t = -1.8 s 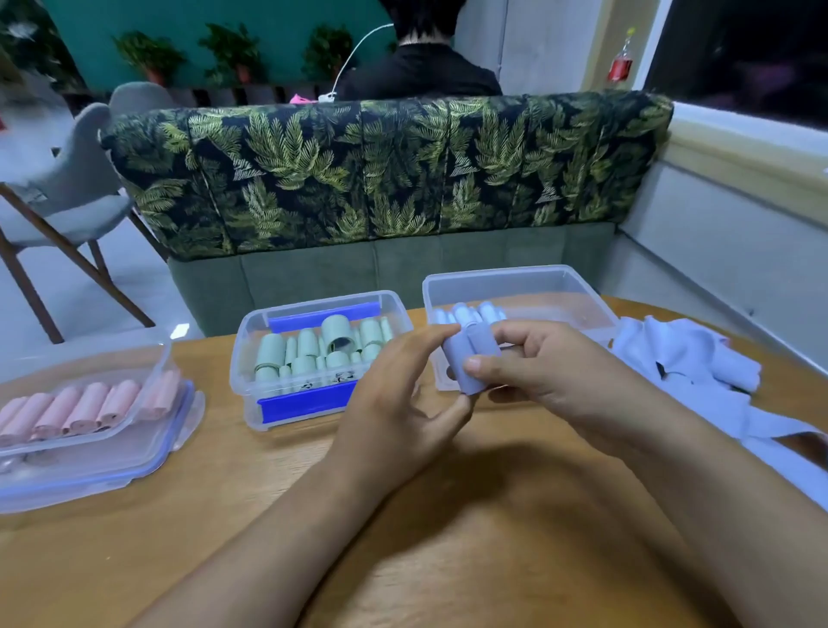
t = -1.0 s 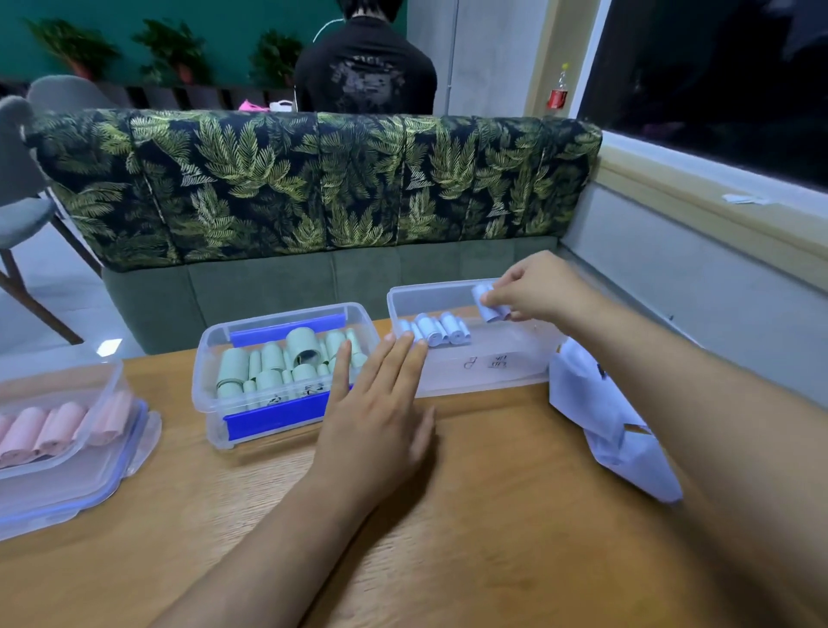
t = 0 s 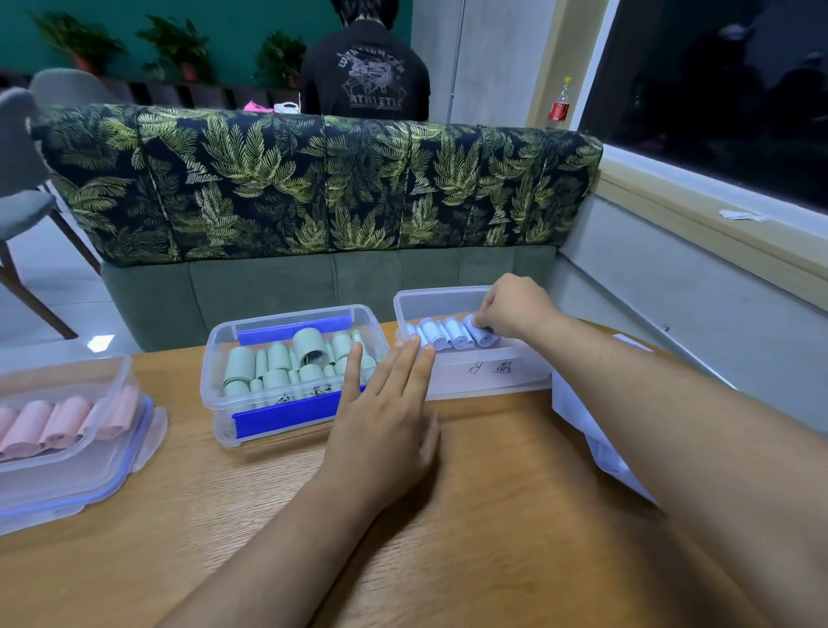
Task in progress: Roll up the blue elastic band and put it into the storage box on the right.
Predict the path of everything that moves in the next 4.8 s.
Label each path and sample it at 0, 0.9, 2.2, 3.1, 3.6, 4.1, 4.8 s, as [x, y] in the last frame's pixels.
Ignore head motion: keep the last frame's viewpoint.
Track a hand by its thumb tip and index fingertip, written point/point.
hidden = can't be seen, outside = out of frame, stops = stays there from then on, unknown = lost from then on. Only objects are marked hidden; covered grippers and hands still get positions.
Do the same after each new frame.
light blue elastic band: [611, 457] [642, 480] [484, 597] [395, 621] outside outside outside
left hand: [426, 411]/[420, 348] [475, 477]/[495, 436] [387, 538]/[372, 469] [229, 611]/[247, 570] outside outside outside
right hand: [484, 328]/[490, 331] [606, 455]/[599, 429] [502, 527]/[475, 526] [491, 523]/[458, 494] [493, 471]/[480, 461] [483, 479]/[457, 459] [499, 564]/[466, 559]

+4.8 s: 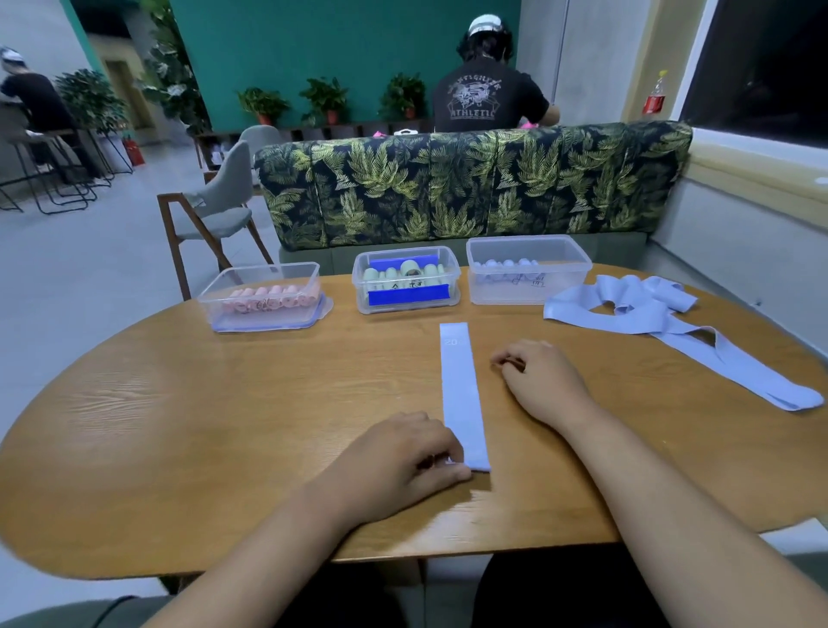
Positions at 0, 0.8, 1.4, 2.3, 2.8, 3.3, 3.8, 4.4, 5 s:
light blue elastic band: [461, 395] [469, 408] [469, 408] [469, 409] [470, 410] [468, 403] [467, 397] [465, 389] [462, 389]
left hand: [470, 466]/[456, 462] [472, 497]/[456, 423] [463, 484]/[468, 482] [465, 487]/[468, 475] [462, 485]/[470, 467] [462, 486]/[473, 464] [458, 473]/[467, 436] [457, 405]/[441, 431] [451, 422]/[436, 412]
right hand: [509, 366]/[490, 362] [513, 459]/[492, 450] [499, 478]/[497, 476] [502, 482]/[493, 476] [507, 484]/[480, 473] [507, 476]/[478, 455] [511, 475]/[479, 451] [505, 458]/[477, 430] [489, 437]/[473, 430]

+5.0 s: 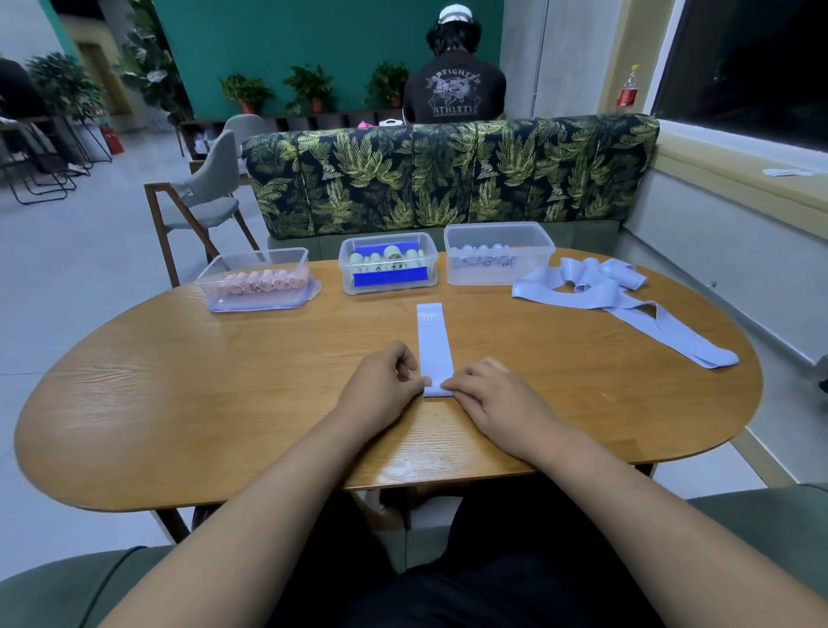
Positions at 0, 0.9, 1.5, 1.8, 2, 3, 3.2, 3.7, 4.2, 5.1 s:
light blue elastic band: [435, 354] [433, 344] [431, 331] [430, 324] [428, 318] [426, 298] [425, 296] [429, 286] [433, 271] [431, 279]
left hand: [425, 383]/[412, 374] [420, 385]/[430, 368] [424, 378]/[435, 362] [424, 361]/[430, 344] [434, 351]/[428, 324] [427, 321]/[426, 305] [426, 315]/[423, 292] [430, 293]/[426, 286] [443, 275]/[425, 281] [446, 299]/[441, 268]
right hand: [457, 393]/[444, 388] [472, 383]/[448, 369] [474, 357]/[450, 340] [477, 345]/[452, 343] [469, 336]/[444, 339] [457, 313]/[438, 314] [455, 311]/[434, 304] [436, 293]/[435, 286] [442, 287]/[436, 271] [439, 284]/[423, 286]

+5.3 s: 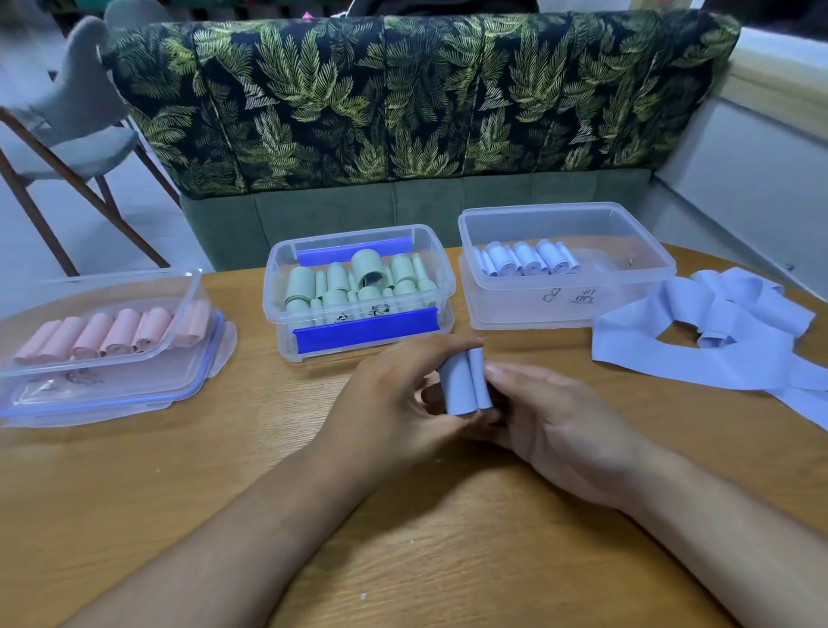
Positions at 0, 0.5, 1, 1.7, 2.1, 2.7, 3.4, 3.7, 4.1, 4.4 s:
light blue elastic band: [464, 381] [463, 377] [467, 373] [637, 210] [587, 241] [581, 255] [588, 255] stops
light blue elastic band: [682, 364] [682, 364] [682, 364] [682, 364] [682, 364] [682, 364] [628, 341] [664, 319] [595, 389] [553, 402]
left hand: [489, 410]/[474, 341] [472, 398]/[463, 335] [477, 394]/[459, 351] [535, 321]/[533, 273] [524, 327]/[531, 271] [521, 324]/[527, 270] [537, 362]/[566, 336] [504, 416]/[526, 392] [469, 450]/[474, 396] [449, 501]/[457, 441]
right hand: [486, 370]/[440, 375] [467, 384]/[451, 373] [470, 380]/[465, 358] [641, 217]/[658, 202] [606, 234]/[608, 233] [614, 236]/[611, 237] [667, 350]/[656, 353] [591, 342]/[596, 332] [492, 435]/[498, 426] [490, 481]/[452, 445]

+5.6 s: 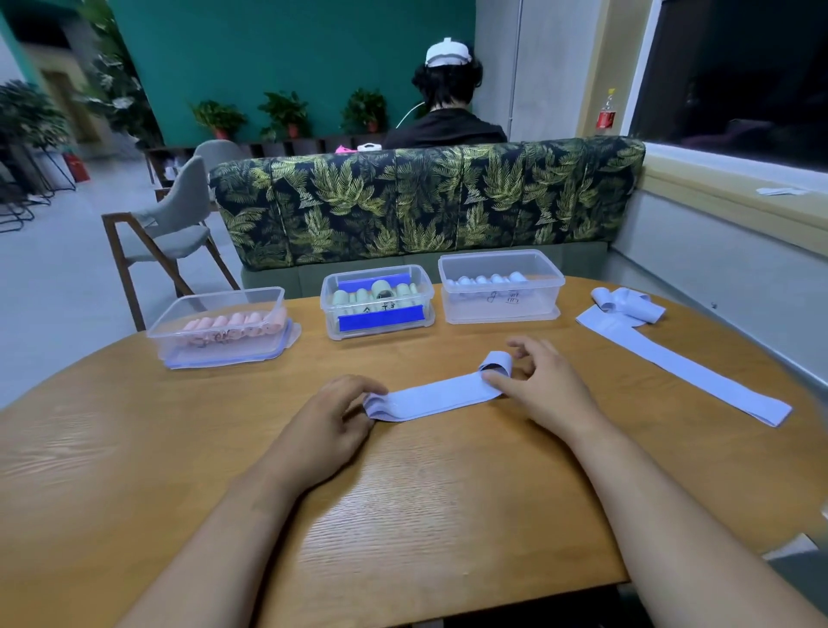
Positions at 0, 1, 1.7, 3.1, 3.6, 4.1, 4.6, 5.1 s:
light blue elastic band: [437, 395] [461, 392] [444, 432] [443, 437] [446, 441] stops
left hand: [367, 418]/[384, 398] [353, 401]/[357, 385] [402, 418]/[406, 391] [404, 465]/[420, 445] [418, 510]/[430, 488] [440, 514]/[441, 497] [437, 510]/[449, 498] [441, 528]/[448, 517]
right hand: [489, 376]/[503, 349] [508, 361]/[509, 385] [489, 410]/[478, 418] [491, 465]/[473, 468] [487, 531]/[471, 514] [481, 513]/[473, 511] [488, 501]/[480, 501] [487, 515]/[478, 517]

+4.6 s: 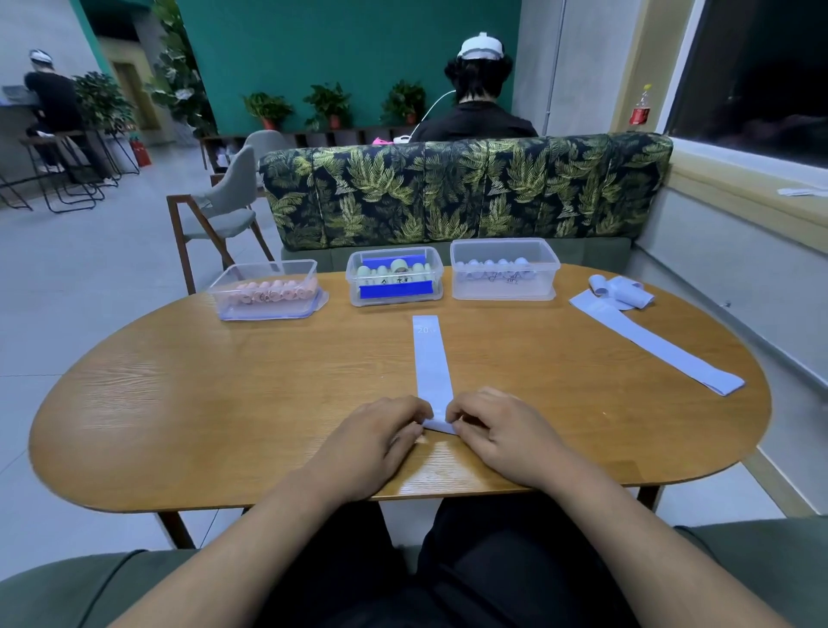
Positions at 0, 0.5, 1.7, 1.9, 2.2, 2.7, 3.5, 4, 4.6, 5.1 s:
light blue elastic band: [432, 373] [432, 378] [431, 377] [431, 375] [432, 374] [431, 370] [429, 367] [427, 361] [427, 356] [429, 351]
left hand: [419, 424]/[429, 417] [421, 438]/[428, 433] [420, 438]/[429, 425] [420, 438]/[426, 417] [418, 436]/[429, 411] [416, 419]/[424, 405] [421, 378]/[409, 380] [422, 378]/[425, 380] [425, 390]/[417, 382] [426, 390]/[416, 384]
right hand: [459, 422]/[453, 422] [457, 432]/[451, 434] [463, 439]/[440, 431] [465, 436]/[439, 424] [465, 432]/[437, 417] [465, 426]/[442, 411] [462, 423]/[440, 407] [449, 404]/[438, 392] [449, 396]/[447, 385] [449, 393]/[451, 385]

